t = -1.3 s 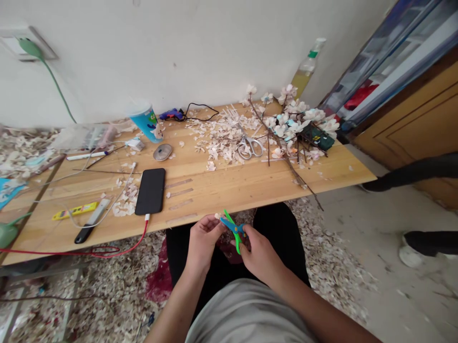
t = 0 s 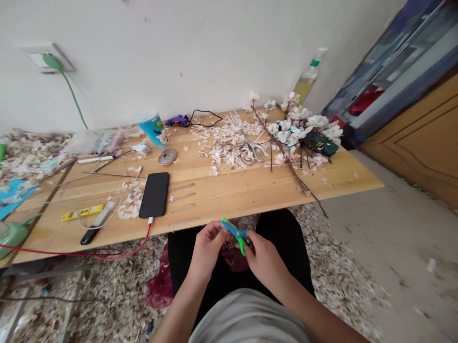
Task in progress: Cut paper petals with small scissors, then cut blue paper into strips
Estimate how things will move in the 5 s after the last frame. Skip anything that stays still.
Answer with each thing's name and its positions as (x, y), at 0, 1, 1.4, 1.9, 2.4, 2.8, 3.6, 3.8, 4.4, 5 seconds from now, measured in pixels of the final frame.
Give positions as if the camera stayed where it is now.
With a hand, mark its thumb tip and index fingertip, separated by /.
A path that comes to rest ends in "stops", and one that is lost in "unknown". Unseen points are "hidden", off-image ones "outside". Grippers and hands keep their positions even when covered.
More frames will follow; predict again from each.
green and blue scissors: (237, 233) (227, 262) (266, 208) (251, 200) (242, 236) (241, 238) (250, 237) (241, 243) stops
pale pink paper petal: hidden hidden (224, 193) (233, 221) (228, 225) stops
left hand: (229, 227)/(229, 230) (215, 173)/(217, 164) (225, 193)/(219, 181) (236, 223)/(231, 216) (230, 225)/(227, 222) (234, 228)/(231, 226) (229, 226)/(224, 221) (231, 227)/(228, 223) (234, 227)/(229, 226) (235, 227)/(231, 225)
right hand: (246, 246)/(241, 243) (235, 258)/(235, 260) (253, 219)/(252, 214) (238, 213)/(241, 206) (242, 256)/(248, 251) (241, 256)/(248, 254) (245, 259)/(247, 250) (236, 266)/(241, 259) (235, 260)/(241, 256) (235, 256)/(240, 258)

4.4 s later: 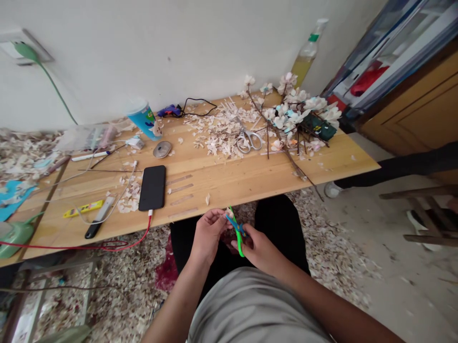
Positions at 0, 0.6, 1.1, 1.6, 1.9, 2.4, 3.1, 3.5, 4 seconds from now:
green and blue scissors: (238, 228) (237, 228) (250, 220) (243, 221) (249, 217) (243, 209) (238, 226) stops
pale pink paper petal: (229, 213) (227, 216) (227, 216) (228, 217) (233, 221) (233, 222) (231, 212) stops
left hand: (230, 215)/(226, 214) (231, 215)/(228, 214) (225, 216)/(226, 215) (227, 218)/(225, 214) (235, 223)/(231, 221) (235, 228)/(232, 225) (234, 218)/(235, 220) (234, 218)/(236, 221) (230, 218)/(232, 224)
right hand: (233, 246)/(238, 241) (233, 242)/(238, 244) (238, 231)/(242, 224) (234, 238)/(239, 229) (238, 225)/(242, 215) (236, 218)/(239, 209) (235, 243)/(237, 236) stops

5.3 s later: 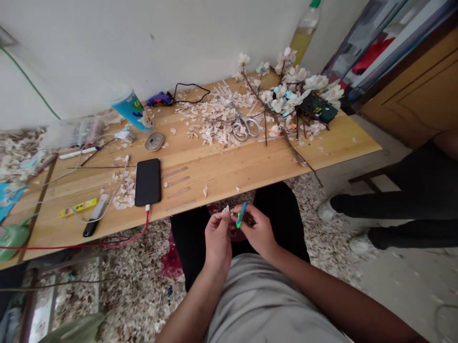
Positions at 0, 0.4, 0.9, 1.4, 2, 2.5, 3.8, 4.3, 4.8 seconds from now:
green and blue scissors: (242, 213) (247, 203) (246, 201) (234, 219) (234, 219) (234, 221) (235, 222) (238, 220) (235, 222)
left hand: (230, 213)/(228, 218) (232, 215)/(230, 208) (234, 213)/(230, 209) (225, 209)/(223, 208) (225, 210)/(221, 209) (227, 212)/(225, 210) (227, 215)/(224, 213) stops
right hand: (238, 221)/(234, 213) (235, 215)/(238, 209) (234, 212)/(238, 207) (230, 237)/(235, 229) (233, 229)/(237, 233) (232, 236)/(237, 231) (237, 234)/(240, 234) (236, 234)/(239, 231) (235, 238)/(237, 235)

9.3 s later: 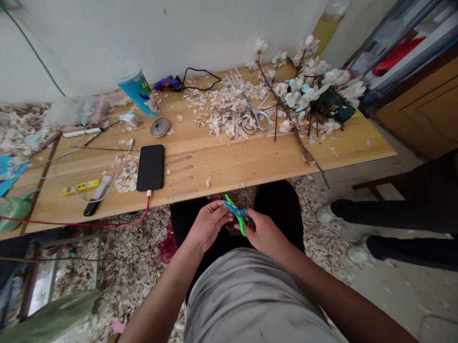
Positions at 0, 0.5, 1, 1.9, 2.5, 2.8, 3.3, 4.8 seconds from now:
green and blue scissors: (238, 213) (237, 213) (238, 212) (244, 214) (243, 214) (243, 213) (239, 210) (202, 224)
pale pink paper petal: (227, 205) (224, 205) (228, 203) (231, 205) (234, 205) (231, 202) (225, 204) (182, 220)
left hand: (230, 206)/(230, 207) (228, 210)/(229, 208) (231, 206)/(230, 205) (233, 203)/(230, 205) (240, 205)/(236, 206) (237, 206)/(236, 209) (231, 205)/(229, 205) (188, 225)/(190, 223)
right hand: (243, 225)/(243, 225) (242, 225)/(244, 225) (241, 225)/(241, 223) (243, 226)/(245, 221) (243, 228)/(246, 225) (248, 225)/(246, 226) (243, 225)/(247, 221) (204, 240)/(211, 235)

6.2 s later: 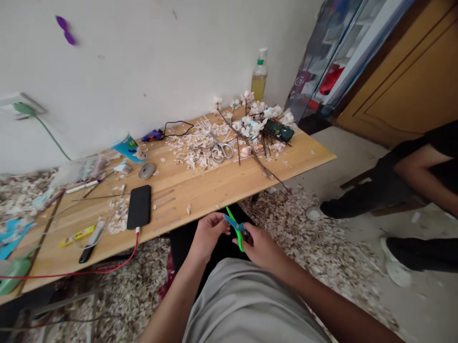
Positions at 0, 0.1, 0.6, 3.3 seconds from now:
green and blue scissors: (237, 227) (237, 231) (239, 289) (273, 234)
left hand: (231, 220)/(230, 222) (229, 223)/(228, 225) (227, 241)/(224, 242) (210, 265)/(222, 257)
right hand: (238, 241)/(241, 239) (239, 241)/(240, 240) (232, 301)/(221, 277) (268, 237)/(264, 238)

